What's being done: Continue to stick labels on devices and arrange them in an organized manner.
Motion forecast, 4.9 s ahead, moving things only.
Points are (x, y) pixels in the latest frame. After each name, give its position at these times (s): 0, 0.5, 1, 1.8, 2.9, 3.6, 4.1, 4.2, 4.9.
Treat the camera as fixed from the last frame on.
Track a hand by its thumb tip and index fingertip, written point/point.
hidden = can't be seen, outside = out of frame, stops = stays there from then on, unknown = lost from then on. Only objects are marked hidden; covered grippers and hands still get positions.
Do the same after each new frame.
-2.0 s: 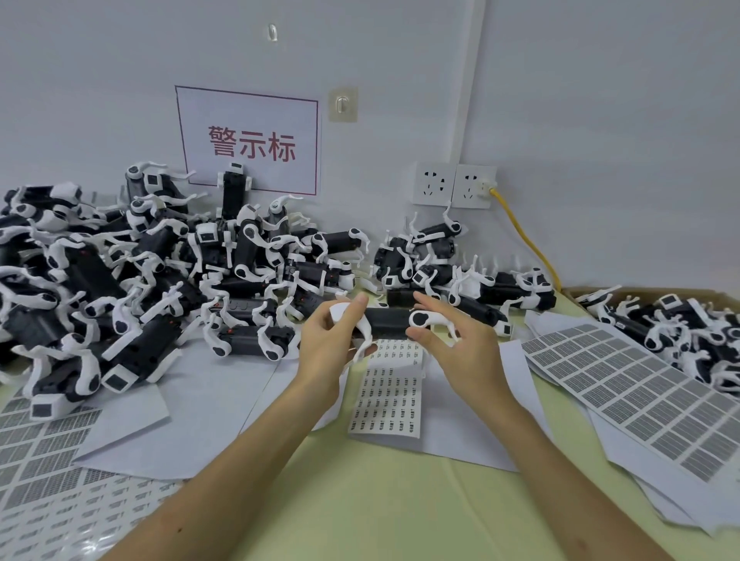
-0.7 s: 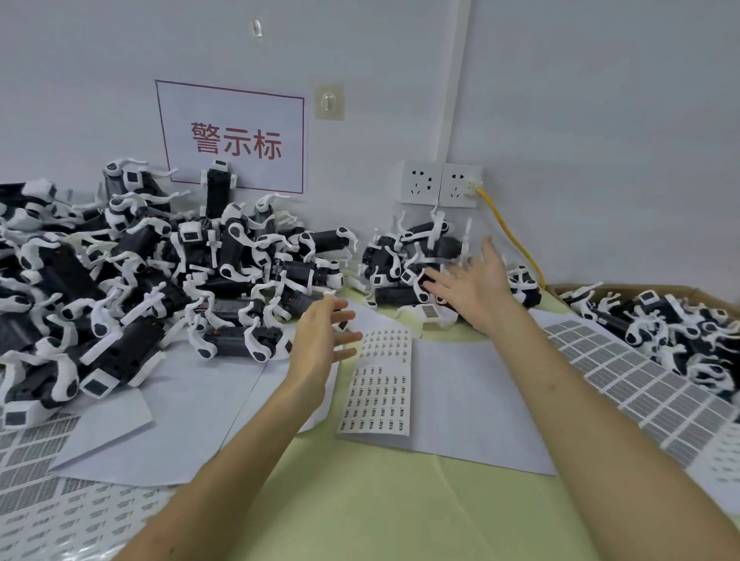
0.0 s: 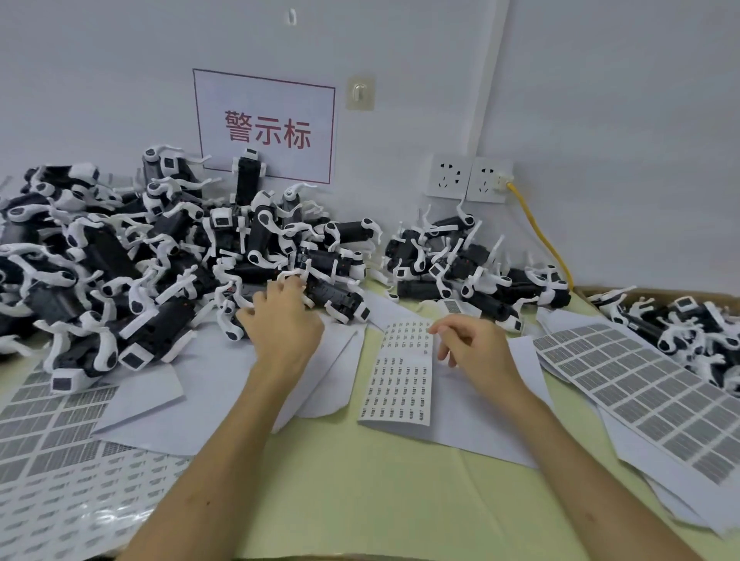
black and white robot dog toy: (245, 319) (301, 338) (330, 304) (421, 293) (390, 295) (369, 300) (398, 321) (399, 320) (405, 324)
small white label sheet: (400, 374) (400, 374) (400, 374) (400, 374) (400, 374) (415, 343) (422, 342) stops
left hand: (303, 312)/(298, 282) (289, 309)/(313, 301) (289, 271)/(282, 271) (355, 281)/(367, 287) (399, 287)/(411, 298) (382, 280)/(381, 301) (426, 322)/(428, 330) (426, 320)/(427, 328) (425, 326)/(427, 326)
right hand: (443, 330)/(430, 335) (434, 328)/(422, 334) (408, 339)/(411, 301) (429, 318)/(432, 283) (426, 311)/(410, 281) (434, 332)/(432, 311) (429, 327)/(431, 316) (429, 326)/(431, 317) (440, 324)/(436, 321)

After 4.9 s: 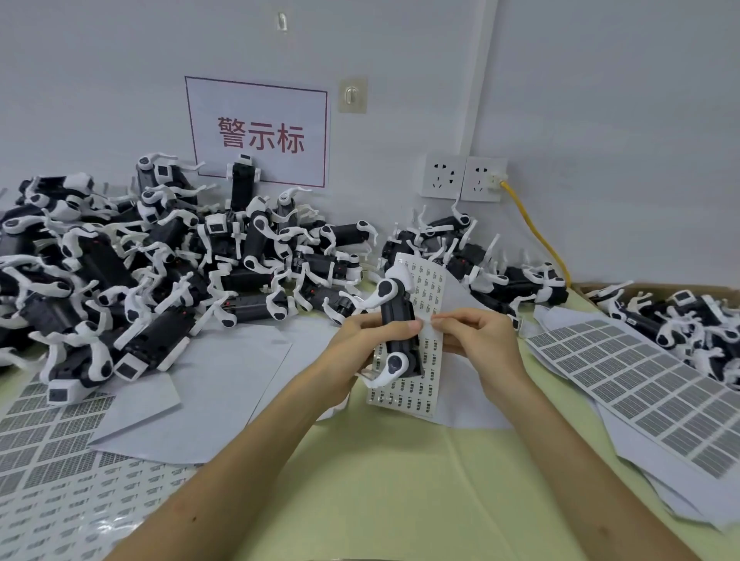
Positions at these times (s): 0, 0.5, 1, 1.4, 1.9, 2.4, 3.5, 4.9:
black and white robot dog toy: (399, 326) (400, 327) (387, 312) (388, 313) (390, 313) (393, 316) (403, 293) (396, 320)
small white label sheet: (419, 340) (421, 338) (399, 382) stops
left hand: (420, 327)/(422, 327) (425, 326)/(426, 327) (399, 292)/(416, 302) (391, 289)/(423, 299) (395, 289)/(429, 302) (401, 297)/(427, 310) (391, 289)/(416, 314) (406, 327)/(407, 300)
right hand: (436, 325)/(432, 321) (463, 304)/(460, 302) (451, 313)/(444, 278) (447, 321)/(430, 280) (440, 308)/(431, 307) (434, 310)/(437, 314) (426, 305)/(450, 276) (425, 313)/(423, 313)

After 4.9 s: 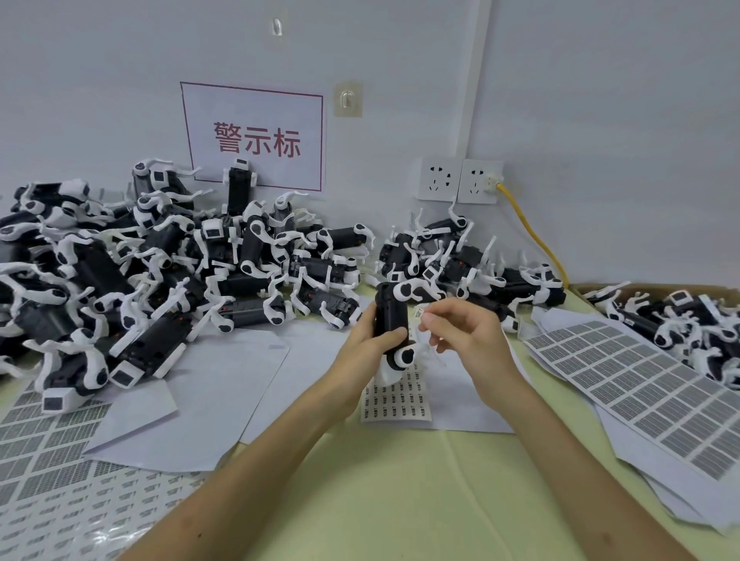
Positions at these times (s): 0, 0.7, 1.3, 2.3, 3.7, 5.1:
black and white robot dog toy: (393, 324) (402, 328) (401, 329) (402, 328) (394, 346) (392, 346)
left hand: (403, 331)/(404, 304) (423, 342)/(390, 291) (428, 346)/(390, 287) (416, 339)/(407, 285) (402, 324)/(413, 321) (398, 325)/(411, 322)
right hand: (422, 316)/(420, 317) (421, 315)/(419, 321) (422, 315)/(419, 319) (417, 317)/(416, 327) (410, 332)/(409, 337) (410, 332)/(409, 338)

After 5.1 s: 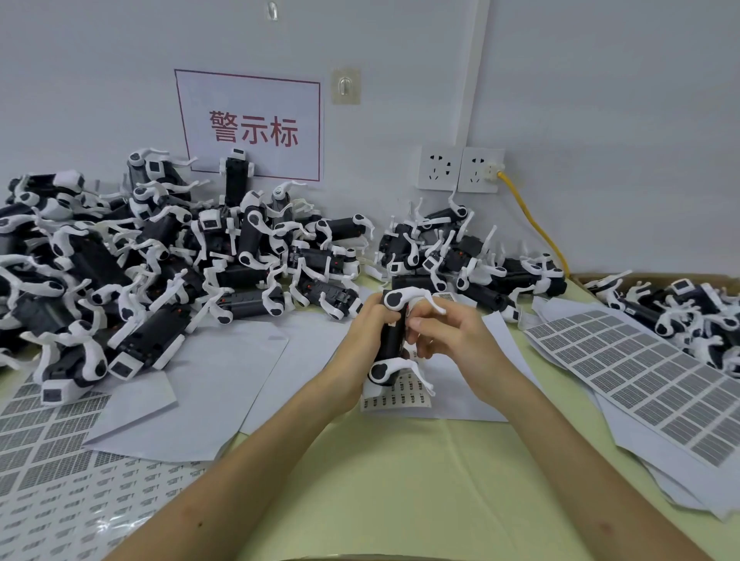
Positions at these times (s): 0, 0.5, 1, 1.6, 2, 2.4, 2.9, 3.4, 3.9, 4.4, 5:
black and white robot dog toy: (392, 337) (394, 339) (415, 349) (433, 350) (733, 249) hidden hidden hidden hidden hidden hidden
black and white robot dog toy: (247, 303) (247, 303) (247, 303) (247, 303) (247, 303) (247, 303) (247, 303) (271, 298) (326, 281) (402, 291) (422, 269)
left hand: (398, 315)/(410, 312) (397, 322)/(408, 315) (419, 347)/(438, 327) (365, 304)/(380, 317) (362, 311)/(370, 313) (366, 312)/(374, 307) (337, 311)/(318, 285) (270, 280)/(271, 303) (305, 248)/(320, 265) (366, 283)/(388, 294) (368, 279)/(391, 294)
right hand: (410, 322)/(409, 328) (413, 319)/(414, 325) (459, 281)/(431, 294) (456, 311)/(444, 322) (592, 290)/(558, 286) (476, 309)/(466, 317) (444, 330)/(435, 338) (439, 332)/(431, 341) (434, 328)/(425, 334) (403, 329)/(418, 288) (417, 313)/(445, 268)

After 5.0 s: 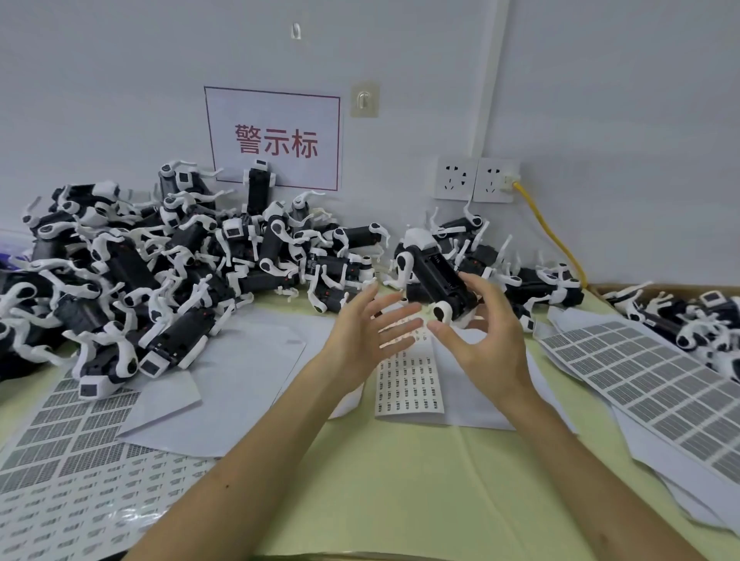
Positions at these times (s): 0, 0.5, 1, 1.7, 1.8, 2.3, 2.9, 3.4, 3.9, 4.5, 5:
black and white robot dog toy: (437, 278) (398, 302) (418, 312) (401, 309) (410, 310) (413, 305) (411, 312) (365, 325) (360, 323) (377, 337) (386, 341)
small white label sheet: (409, 372) (409, 372) (409, 372) (409, 372) (409, 372) (409, 372) (409, 372) (408, 365) (428, 344) (425, 338) (431, 349)
left hand: (383, 287)/(406, 301) (396, 298)/(417, 306) (417, 303)/(428, 311) (400, 304)/(416, 311) (405, 311)/(416, 315) (393, 296)/(401, 307) (419, 327)/(418, 288) (395, 324)/(388, 322) (389, 326)/(379, 323) (403, 348)/(417, 327) (408, 355)/(421, 327)
right hand: (431, 321)/(459, 277) (411, 341)/(412, 297) (409, 350)/(418, 289) (408, 347)/(415, 293) (407, 349)/(414, 293) (410, 343)/(422, 291) (452, 299)/(445, 284) (419, 360)/(419, 331) (455, 346)/(435, 310) (435, 328)/(434, 310) (439, 329)/(438, 303)

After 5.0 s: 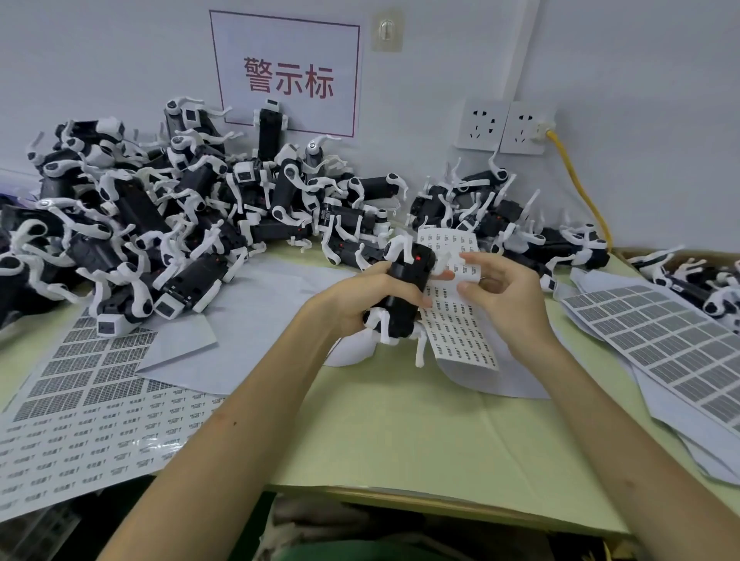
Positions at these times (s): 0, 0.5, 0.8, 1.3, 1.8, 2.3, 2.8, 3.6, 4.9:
small white label sheet: (454, 298) (454, 302) (455, 308) (457, 314) (456, 315) (466, 319) (466, 318) (460, 300) (453, 313)
left hand: (426, 307)/(439, 280) (430, 311)/(429, 281) (433, 314)/(421, 286) (434, 323)/(437, 304) (427, 314)/(423, 284) (431, 314)/(446, 290) (425, 318)/(444, 297) (420, 310)/(441, 275) (439, 292)/(440, 278)
right hand: (459, 282)/(461, 255) (457, 286)/(457, 270) (460, 288)/(456, 279) (463, 285)/(459, 285) (450, 294)/(452, 283) (460, 283)/(457, 282) (460, 286)/(456, 279) (455, 284)/(457, 270) (446, 290)/(448, 274)

